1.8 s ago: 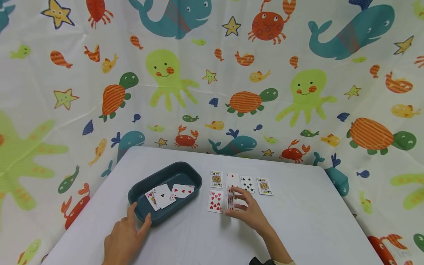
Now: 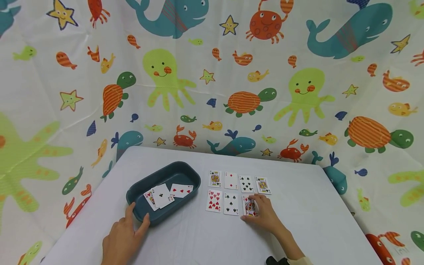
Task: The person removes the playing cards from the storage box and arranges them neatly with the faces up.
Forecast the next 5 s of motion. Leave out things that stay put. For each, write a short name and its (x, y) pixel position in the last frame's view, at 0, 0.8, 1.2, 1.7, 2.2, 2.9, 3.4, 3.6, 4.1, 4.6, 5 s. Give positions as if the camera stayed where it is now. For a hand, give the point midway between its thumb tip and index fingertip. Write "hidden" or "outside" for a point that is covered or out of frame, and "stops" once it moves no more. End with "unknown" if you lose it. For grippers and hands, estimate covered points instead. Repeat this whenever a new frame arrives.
right hand: (242, 209) (225, 198) (199, 192) (168, 188) (160, 184) (154, 185) (151, 185) (150, 189) (150, 196) stops

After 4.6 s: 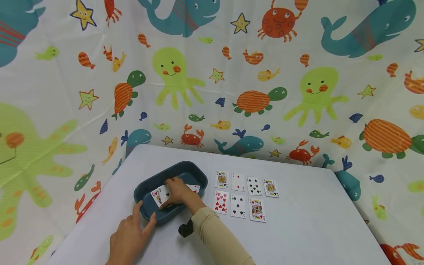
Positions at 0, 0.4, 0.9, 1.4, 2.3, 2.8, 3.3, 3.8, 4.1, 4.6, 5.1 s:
ace of clubs card: (166, 194) (166, 194) (165, 194) (164, 194) (162, 188) (166, 185) (178, 189) (194, 191) (206, 193) (238, 198) (265, 209)
right hand: (158, 196) (158, 197) (159, 197) (158, 197) (155, 188) (160, 186) (173, 188) (189, 190) (200, 192) (231, 196) (257, 207)

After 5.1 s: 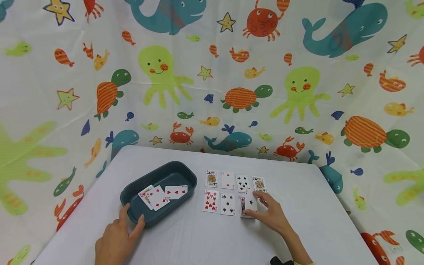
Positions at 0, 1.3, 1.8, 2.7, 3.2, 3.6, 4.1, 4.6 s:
ace of clubs card: (251, 202) (263, 207) stops
right hand: (246, 203) (258, 209) (255, 203) (243, 192) (231, 188) (215, 183) (191, 178) (167, 178)

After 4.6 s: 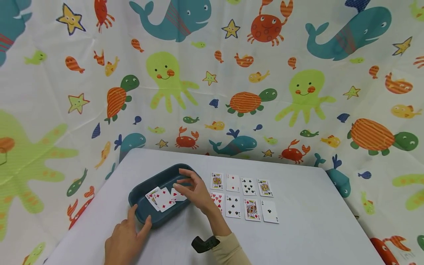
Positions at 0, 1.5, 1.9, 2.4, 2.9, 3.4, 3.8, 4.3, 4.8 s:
four of diamonds card: (164, 199) (159, 199) (159, 199) (159, 198) (159, 198) (159, 199) (160, 197) (159, 189) (162, 189)
right hand: (173, 179) (152, 201) (153, 202) (154, 202) (154, 204) (156, 205) (153, 201) (153, 191) (157, 190)

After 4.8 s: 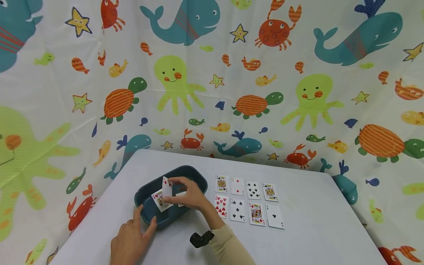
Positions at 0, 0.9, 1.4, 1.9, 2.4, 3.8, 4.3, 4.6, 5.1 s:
four of diamonds card: (167, 190) (189, 206) (206, 218) (214, 231) (215, 234) (224, 224) stops
right hand: (162, 191) (184, 206) (199, 218) (206, 231) (209, 235) (200, 199) (194, 190) (186, 185) (167, 182)

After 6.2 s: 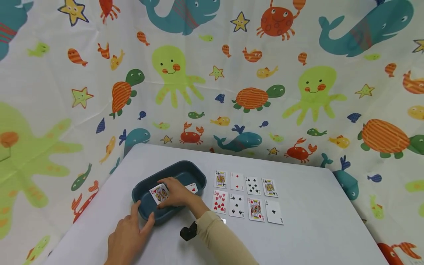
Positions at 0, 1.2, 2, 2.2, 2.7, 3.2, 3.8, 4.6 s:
hearts face card: (160, 194) (158, 196) (157, 196) (158, 191) (166, 180) (174, 184) (188, 193) (225, 212)
right hand: (152, 196) (152, 201) (151, 201) (150, 195) (158, 183) (168, 185) (183, 195) (219, 213)

